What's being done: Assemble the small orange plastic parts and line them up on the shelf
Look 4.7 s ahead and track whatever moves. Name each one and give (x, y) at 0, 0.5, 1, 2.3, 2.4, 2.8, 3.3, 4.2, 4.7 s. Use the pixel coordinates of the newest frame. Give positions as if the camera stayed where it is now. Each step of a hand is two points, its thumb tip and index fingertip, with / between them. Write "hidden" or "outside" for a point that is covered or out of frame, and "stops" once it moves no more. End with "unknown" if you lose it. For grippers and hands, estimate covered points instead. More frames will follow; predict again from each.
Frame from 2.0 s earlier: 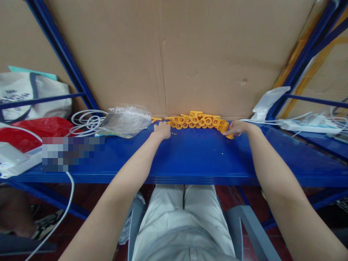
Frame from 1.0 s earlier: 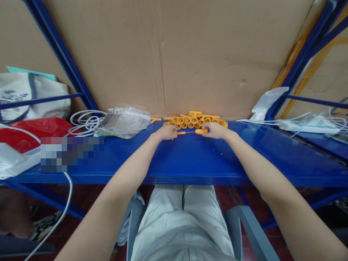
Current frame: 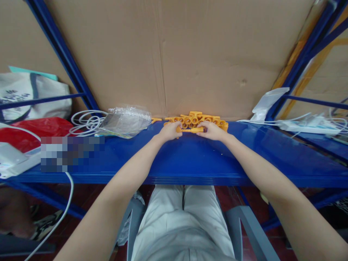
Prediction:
orange T-handle corkscrew: (183, 130) (181, 128) (181, 128) (183, 128) (182, 127) (182, 127) (183, 127) (182, 126) (186, 120)
orange plastic corkscrew sleeve: (197, 130) (196, 127) (196, 128) (198, 127) (198, 127) (198, 127) (198, 128) (197, 126) (200, 118)
left hand: (179, 134)/(181, 129) (179, 132)/(179, 127) (179, 132)/(180, 127) (181, 131)/(182, 126) (181, 131)/(181, 126) (180, 131)/(182, 126) (181, 131)/(182, 125) (181, 130)/(181, 124) (160, 121)/(159, 116)
right hand: (196, 133)/(195, 130) (197, 131)/(200, 129) (197, 121)/(199, 133) (199, 119)/(201, 134) (197, 122)/(199, 131) (196, 125)/(201, 132) (198, 119)/(202, 134) (197, 128)/(198, 127) (200, 121)/(202, 118)

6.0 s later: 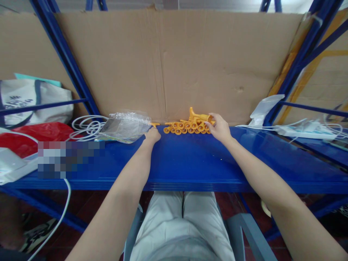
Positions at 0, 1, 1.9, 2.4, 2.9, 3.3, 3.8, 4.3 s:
orange T-handle corkscrew: (155, 125) (164, 133) (171, 139) (182, 139) (182, 140) (182, 139) (184, 140) (182, 136)
orange plastic corkscrew sleeve: (223, 132) (223, 132) (223, 132) (222, 136) (211, 135) (202, 138) (201, 138) (196, 136)
left hand: (158, 133)/(157, 130) (178, 137)/(177, 141) (167, 139)/(167, 136) (177, 142)/(176, 143) (177, 142)/(177, 141) (177, 142)/(177, 142) (179, 142)/(179, 141) (179, 139)/(181, 135)
right hand: (205, 121)/(206, 114) (203, 123)/(200, 119) (216, 125)/(216, 121) (219, 135)/(221, 133) (211, 139)/(211, 136) (205, 141)/(201, 135) (202, 140)/(200, 137) (198, 138)/(195, 131)

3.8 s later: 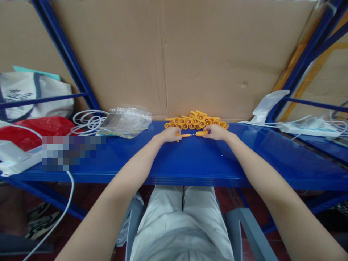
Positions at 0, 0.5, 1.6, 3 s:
orange T-handle corkscrew: (184, 136) (183, 131) (182, 128) (183, 128)
orange plastic corkscrew sleeve: (202, 133) (197, 130) stops
left hand: (180, 138)/(180, 137) (180, 135)/(182, 131) (180, 132)/(181, 127) (180, 133)/(182, 128)
right hand: (203, 136)/(201, 133) (199, 134)/(196, 126) (198, 127)/(199, 131) (198, 129)/(200, 131)

